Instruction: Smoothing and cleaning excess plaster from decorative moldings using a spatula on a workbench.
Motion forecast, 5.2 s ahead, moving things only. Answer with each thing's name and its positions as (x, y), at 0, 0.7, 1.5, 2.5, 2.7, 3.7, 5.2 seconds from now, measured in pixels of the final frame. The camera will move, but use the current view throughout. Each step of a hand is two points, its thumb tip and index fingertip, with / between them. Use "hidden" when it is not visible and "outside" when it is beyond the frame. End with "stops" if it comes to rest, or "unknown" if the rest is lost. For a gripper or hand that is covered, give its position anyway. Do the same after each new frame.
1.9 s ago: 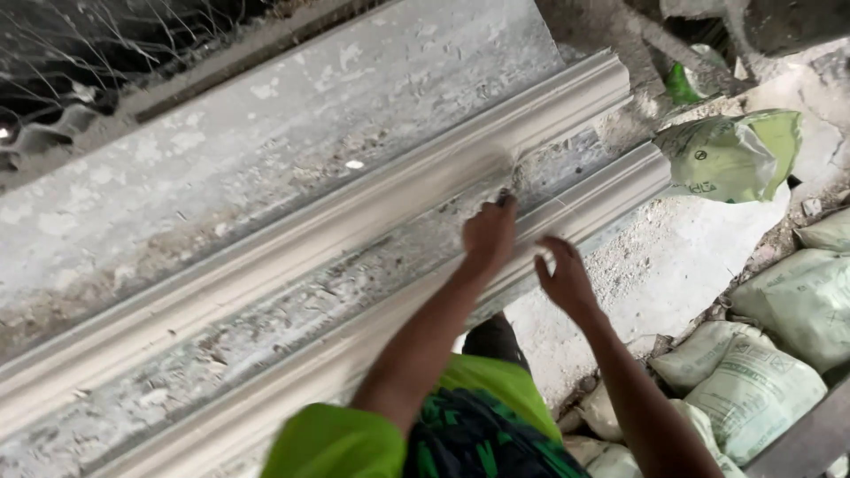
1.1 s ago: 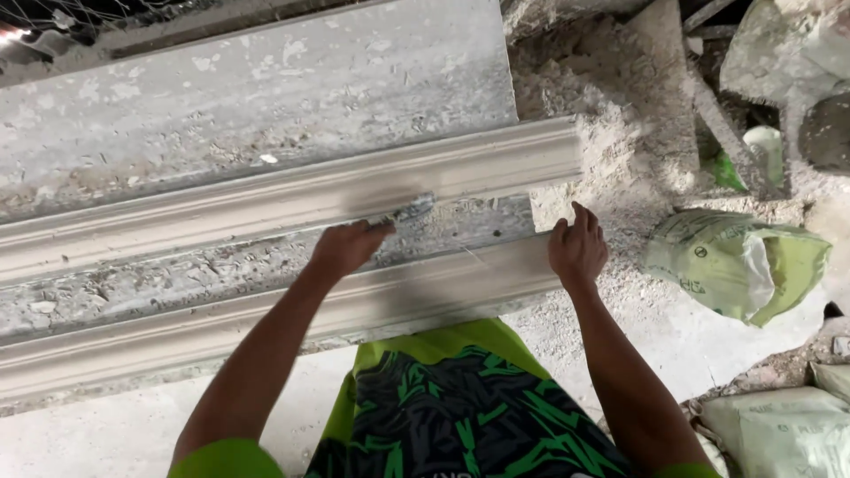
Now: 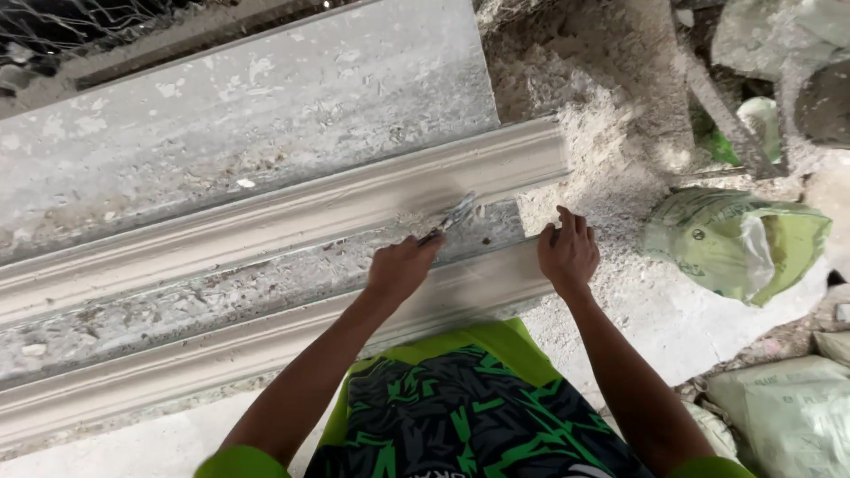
metal spatula with dark handle: (448, 220) (445, 226) (492, 218) (521, 212) (508, 221) (401, 233) (412, 225)
left hand: (427, 252)/(438, 237) (437, 252)/(424, 251) (478, 248)/(488, 233) (508, 238)/(514, 224) (516, 236)/(517, 228) (389, 254)/(378, 252) (398, 249)/(388, 251)
right hand: (552, 225)/(561, 208) (555, 229)/(568, 207) (552, 235)/(566, 211) (557, 233)/(566, 211) (557, 233)/(565, 210) (559, 229)/(560, 215) (575, 220)/(573, 206)

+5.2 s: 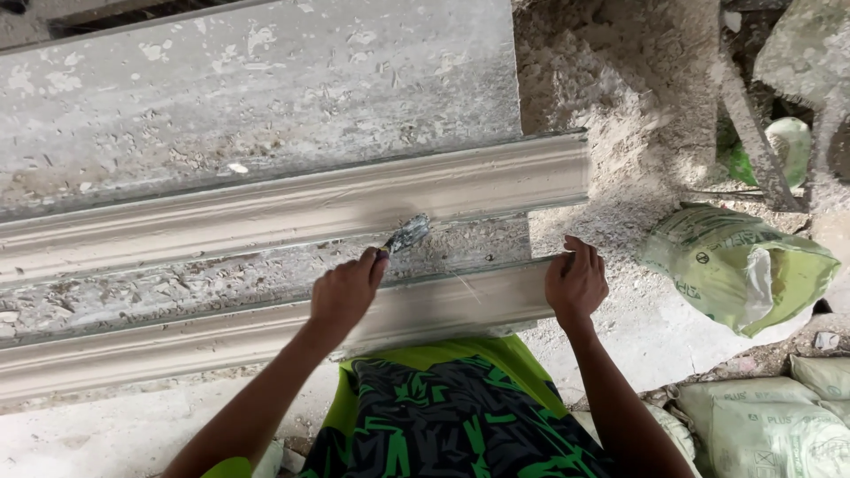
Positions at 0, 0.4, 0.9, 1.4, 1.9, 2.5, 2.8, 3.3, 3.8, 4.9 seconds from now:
metal spatula with dark handle: (401, 239) (405, 241) (434, 236) (555, 217) (334, 292) (137, 453) outside outside outside outside
left hand: (384, 263)/(373, 262) (388, 264)/(377, 257) (420, 256)/(409, 256) (543, 240)/(535, 234) (343, 331)/(333, 304) (154, 468)/(154, 465) outside outside outside outside
right hand: (568, 254)/(568, 238) (569, 251)/(567, 236) (572, 252)/(572, 240) (568, 253)/(569, 238) (545, 224)/(546, 208) (210, 338)/(217, 328) outside outside outside outside

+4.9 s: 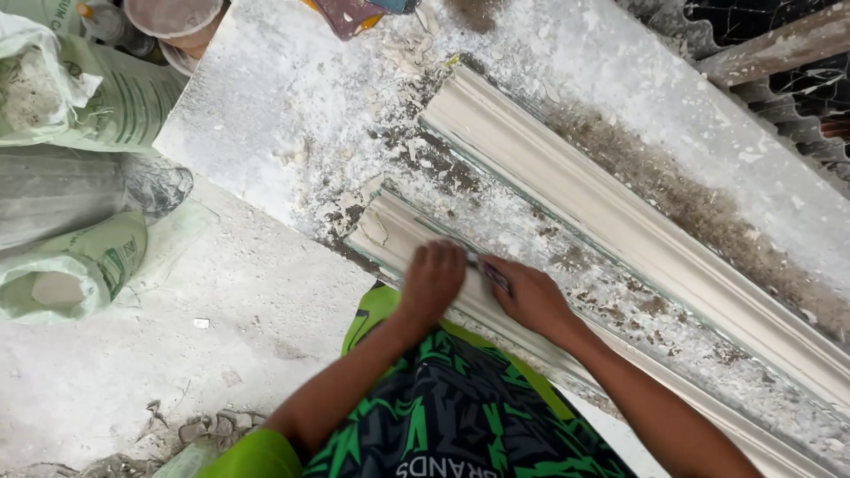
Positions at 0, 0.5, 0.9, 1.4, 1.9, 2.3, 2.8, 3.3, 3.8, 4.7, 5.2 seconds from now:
metal spatula with dark handle: (483, 268) (459, 249) (450, 244) (442, 234) (456, 207) (471, 242) (437, 228) (477, 261) (562, 302) (653, 347) (743, 418)
left hand: (452, 262)/(451, 249) (432, 252)/(431, 237) (416, 239)/(414, 229) (415, 229)/(412, 216) (452, 237)/(431, 202) (461, 264)/(460, 250) (392, 203)/(422, 205) (447, 238)/(466, 238) (539, 288)/(544, 282) (638, 339)/(645, 322) (729, 401)/(733, 397)
right hand: (493, 285)/(482, 256) (471, 271)/(460, 246) (458, 261)/(449, 232) (453, 250)/(445, 223) (471, 243)/(477, 209) (522, 342)/(530, 311) (564, 338)/(619, 362) (553, 333)/(610, 353) (540, 331)/(596, 351) (642, 389)/(663, 400) (663, 413)/(677, 408)

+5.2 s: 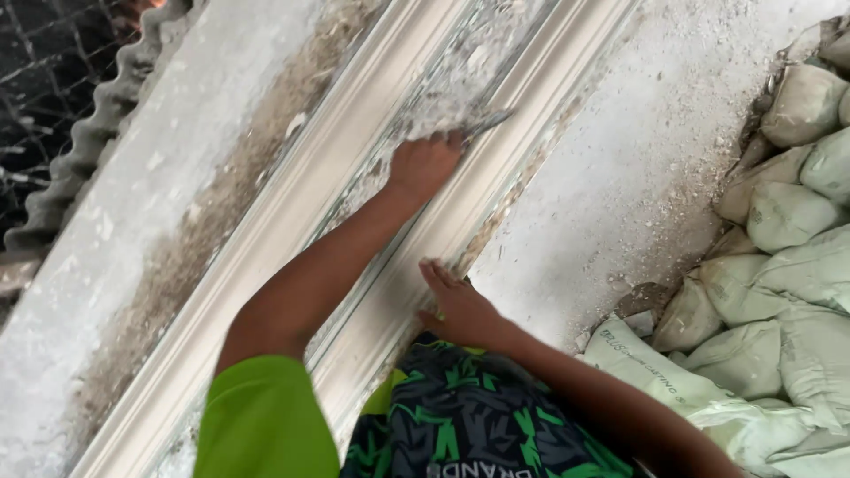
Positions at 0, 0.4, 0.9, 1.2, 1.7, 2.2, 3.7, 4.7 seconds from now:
metal spatula with dark handle: (478, 127) (505, 88) outside outside outside outside outside outside
left hand: (447, 153)/(446, 139) (476, 114)/(473, 96) outside outside outside outside outside outside
right hand: (420, 312)/(435, 260) (612, 86)/(611, 64) outside outside outside outside outside outside

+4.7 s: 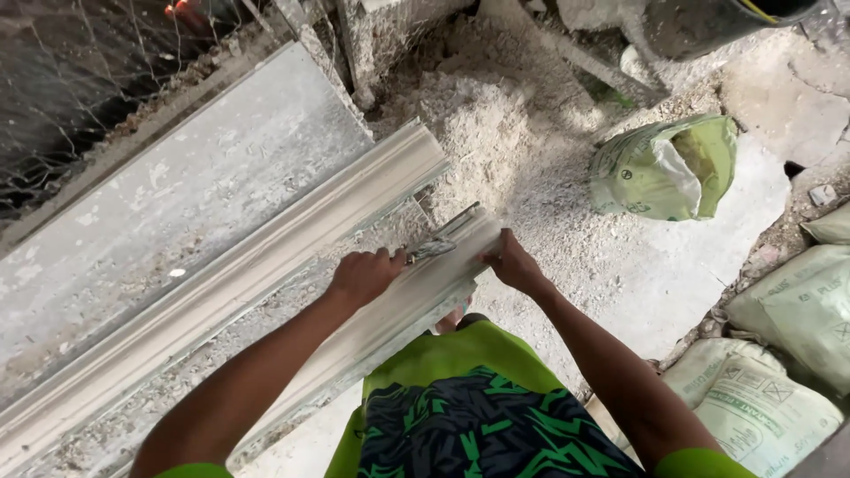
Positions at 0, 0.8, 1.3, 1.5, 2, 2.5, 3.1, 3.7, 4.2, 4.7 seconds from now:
metal spatula with dark handle: (424, 251) (395, 242) (250, 415) outside outside outside outside outside outside outside
left hand: (398, 267)/(403, 249) (378, 269)/(370, 253) (272, 437)/(257, 430) outside outside outside outside outside outside outside
right hand: (479, 254)/(497, 235) (460, 248)/(476, 224) (338, 284)/(328, 260) (237, 378)/(226, 367) outside outside outside outside outside outside

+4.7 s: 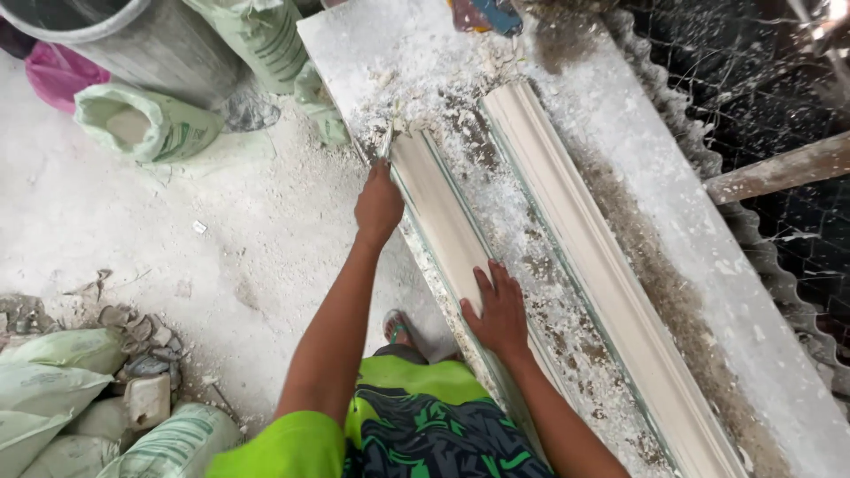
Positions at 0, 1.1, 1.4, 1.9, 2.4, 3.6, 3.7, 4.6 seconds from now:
metal spatula with dark handle: (386, 149) (434, 154) (462, 192) (478, 244) (500, 286) (502, 322) (531, 391) outside
left hand: (384, 182)/(378, 160) (395, 138)/(411, 148) (421, 181)/(439, 185) (435, 233)/(457, 241) (469, 270)/(480, 283) (471, 311)/(487, 320) (496, 370)/(513, 384) outside
right hand: (465, 301)/(480, 267) (482, 322)/(515, 327) (457, 342)/(486, 352) (491, 315)/(525, 331) (482, 326)/(516, 334) outside outside outside

